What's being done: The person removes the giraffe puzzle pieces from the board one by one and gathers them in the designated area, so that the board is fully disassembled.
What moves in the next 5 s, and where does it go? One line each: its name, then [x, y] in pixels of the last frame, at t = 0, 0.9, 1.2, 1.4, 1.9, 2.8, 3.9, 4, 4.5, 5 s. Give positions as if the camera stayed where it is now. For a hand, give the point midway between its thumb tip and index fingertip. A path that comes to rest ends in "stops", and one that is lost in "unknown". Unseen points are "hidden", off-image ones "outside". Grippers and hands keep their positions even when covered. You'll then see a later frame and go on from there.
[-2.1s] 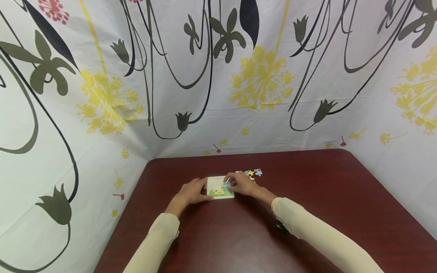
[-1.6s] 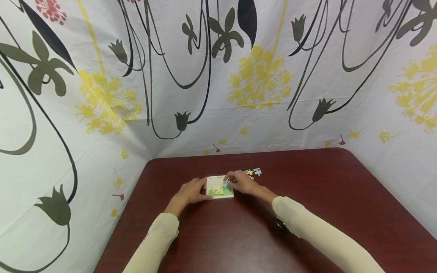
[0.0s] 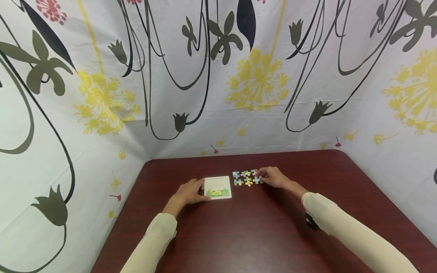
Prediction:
green corner puzzle piece: [209, 193] [209, 193] [209, 193] [209, 193] [209, 193] [208, 193] [220, 186] [225, 186] [237, 187] [238, 191]
right hand: [262, 177] [251, 178] [244, 180] [240, 181] [226, 185] [215, 192] [225, 182] [229, 182] [241, 183] [243, 186]

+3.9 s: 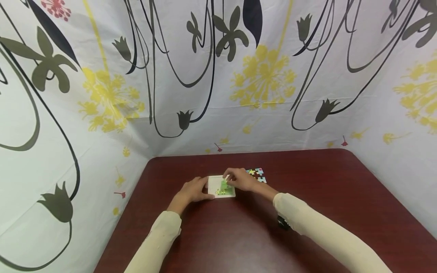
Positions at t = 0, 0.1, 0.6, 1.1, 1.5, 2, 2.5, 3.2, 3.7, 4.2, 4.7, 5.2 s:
green corner puzzle piece: [224, 184] [229, 184] [241, 186] [242, 189] [242, 190] hidden hidden hidden hidden hidden [242, 190] [242, 190]
yellow and green puzzle piece: [221, 192] [221, 192] [221, 192] [221, 192] [221, 192] [221, 192] [221, 192] [220, 191] [220, 191] [226, 186] [244, 183] [253, 187]
right hand: [229, 181] [233, 180] [245, 182] [247, 185] [245, 185] [235, 187] [228, 190] [228, 191] [227, 191] [233, 184] [251, 180] [260, 185]

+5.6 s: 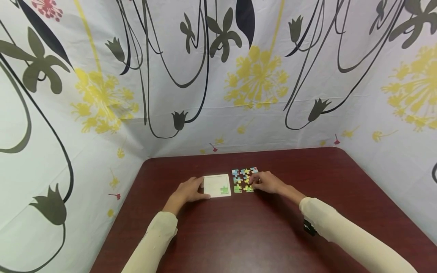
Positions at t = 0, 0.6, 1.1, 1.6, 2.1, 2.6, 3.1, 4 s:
green and blue corner puzzle piece: [225, 190] [225, 190] [225, 190] [224, 191] [224, 189] [227, 186] [246, 183] [260, 186]
right hand: [255, 185] [244, 185] [232, 189] [228, 191] [228, 190] [231, 185] [249, 181] [263, 184]

